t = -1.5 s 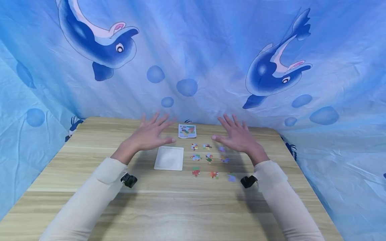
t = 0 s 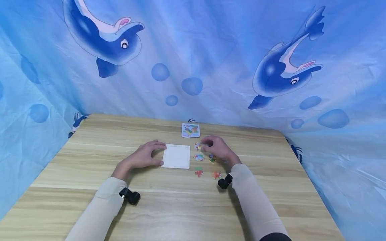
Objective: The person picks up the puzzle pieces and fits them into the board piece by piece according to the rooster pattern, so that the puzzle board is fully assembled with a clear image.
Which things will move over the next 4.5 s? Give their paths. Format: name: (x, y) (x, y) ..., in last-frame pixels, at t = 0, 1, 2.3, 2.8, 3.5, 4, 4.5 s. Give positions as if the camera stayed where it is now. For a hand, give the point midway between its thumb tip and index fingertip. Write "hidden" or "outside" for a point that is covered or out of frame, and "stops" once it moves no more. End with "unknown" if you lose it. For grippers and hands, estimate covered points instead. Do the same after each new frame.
white puzzle piece with red and yellow markings: (198, 147) (195, 146) (170, 149) stops
right hand: (197, 146) (193, 147) (169, 150) (169, 149) (175, 148) (205, 146) (210, 148)

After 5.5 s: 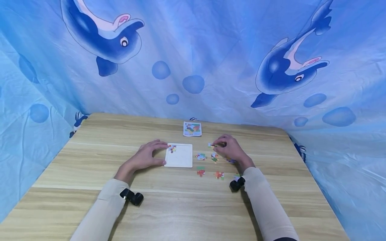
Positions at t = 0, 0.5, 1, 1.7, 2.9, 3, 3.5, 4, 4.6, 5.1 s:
green, yellow and maroon puzzle piece: (212, 145) (210, 144) (195, 147) (173, 154) stops
right hand: (210, 148) (209, 147) (193, 147) (171, 154) (170, 155) (170, 155) (167, 155) (167, 156) (176, 152) (213, 146)

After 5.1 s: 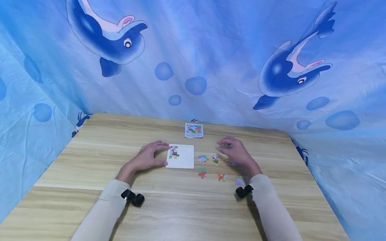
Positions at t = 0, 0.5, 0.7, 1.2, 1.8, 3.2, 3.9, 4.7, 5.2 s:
mostly purple puzzle piece: (230, 150) (230, 150) (230, 150) (230, 150) (230, 150) (191, 156) (173, 161) stops
right hand: (215, 148) (230, 150) (232, 150) (229, 151) (230, 152) (190, 157) (172, 162) stops

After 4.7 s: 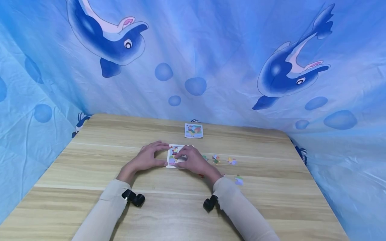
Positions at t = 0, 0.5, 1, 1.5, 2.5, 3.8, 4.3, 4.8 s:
light blue puzzle piece: (204, 158) (204, 158) (204, 158) (204, 158) (203, 159) (201, 156) (190, 151) (182, 148)
right hand: (171, 163) (170, 163) (168, 163) (170, 162) (202, 161) (200, 158) (189, 152) (181, 150)

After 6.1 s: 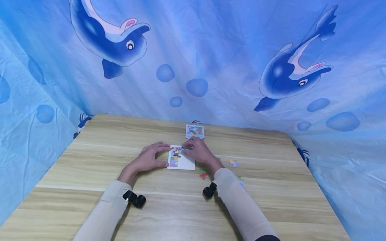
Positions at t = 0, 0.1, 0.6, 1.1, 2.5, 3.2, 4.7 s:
right hand: (178, 150) (177, 150) (177, 151) (176, 151) (216, 162) stops

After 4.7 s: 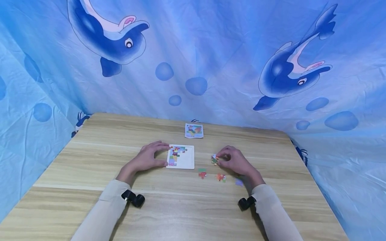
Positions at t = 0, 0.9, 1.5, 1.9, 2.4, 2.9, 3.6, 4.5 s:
green, orange and blue puzzle piece: (215, 159) (195, 156) (183, 155) stops
right hand: (214, 162) (193, 157) (181, 156) (180, 157) (179, 157) (178, 156) (177, 157) (190, 156)

